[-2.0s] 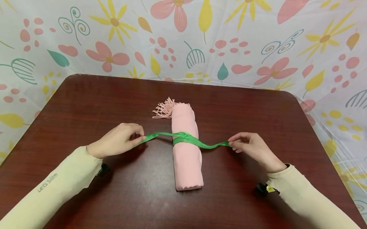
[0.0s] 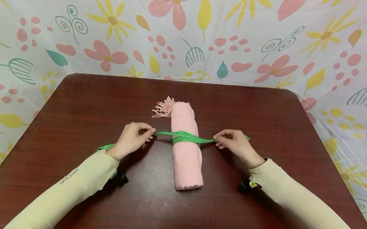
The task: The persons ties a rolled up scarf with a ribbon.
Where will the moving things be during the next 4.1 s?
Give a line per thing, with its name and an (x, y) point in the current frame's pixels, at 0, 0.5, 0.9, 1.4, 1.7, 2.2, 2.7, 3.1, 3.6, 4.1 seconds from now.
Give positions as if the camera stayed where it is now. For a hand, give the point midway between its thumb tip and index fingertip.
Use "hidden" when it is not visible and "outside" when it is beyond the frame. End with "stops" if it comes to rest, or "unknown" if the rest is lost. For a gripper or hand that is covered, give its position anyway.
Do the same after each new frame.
green satin ribbon: (183, 136) (184, 136) (183, 136) (184, 136) (184, 132) (185, 137) (185, 139) (185, 139) (181, 127) (181, 128)
left hand: (161, 132) (161, 128) (163, 126) (166, 124) (170, 123) (175, 121) (179, 119) (182, 120) (185, 121) (183, 125)
right hand: (221, 138) (223, 133) (221, 128) (217, 120) (214, 118) (208, 117) (202, 120) (196, 122) (191, 125) (192, 126)

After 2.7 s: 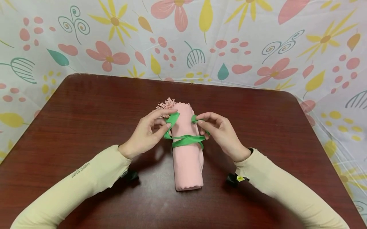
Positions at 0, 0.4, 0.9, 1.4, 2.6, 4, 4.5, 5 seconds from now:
green satin ribbon: (186, 139) (186, 139) (182, 128) (182, 128) (183, 129) (184, 132) (181, 129) (182, 130)
left hand: (180, 120) (183, 120) (186, 121) (184, 125) (179, 127) (185, 128) (183, 134) (187, 133)
right hand: (203, 121) (197, 123) (192, 126) stops

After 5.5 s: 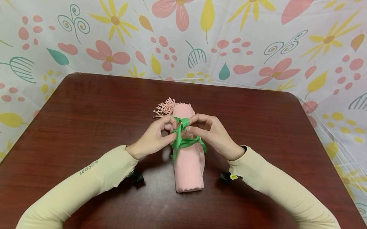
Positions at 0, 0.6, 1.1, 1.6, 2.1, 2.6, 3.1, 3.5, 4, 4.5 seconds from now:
left hand: (183, 134) (186, 133) (189, 134) (187, 132) (185, 126) (179, 126) (172, 129) (167, 130) (159, 131) (156, 132)
right hand: (192, 128) (194, 130) (194, 129) (193, 126) (196, 126) (202, 124) (209, 126) (214, 127) (220, 129) (223, 131)

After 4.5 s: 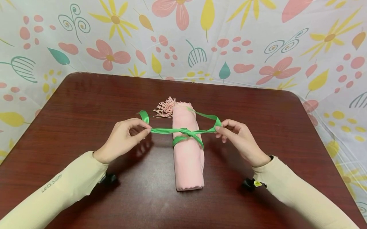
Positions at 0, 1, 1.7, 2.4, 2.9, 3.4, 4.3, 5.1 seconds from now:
left hand: (156, 131) (147, 132) (144, 134) (141, 135) stops
right hand: (223, 130) (230, 131) (234, 134) (236, 137) (237, 138) (239, 139) (244, 130) (254, 126)

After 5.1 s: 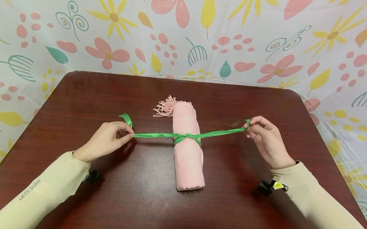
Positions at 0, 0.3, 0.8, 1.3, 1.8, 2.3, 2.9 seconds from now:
right hand: (255, 125) (256, 126) (258, 130) (258, 134) (256, 141) (256, 141) (254, 138)

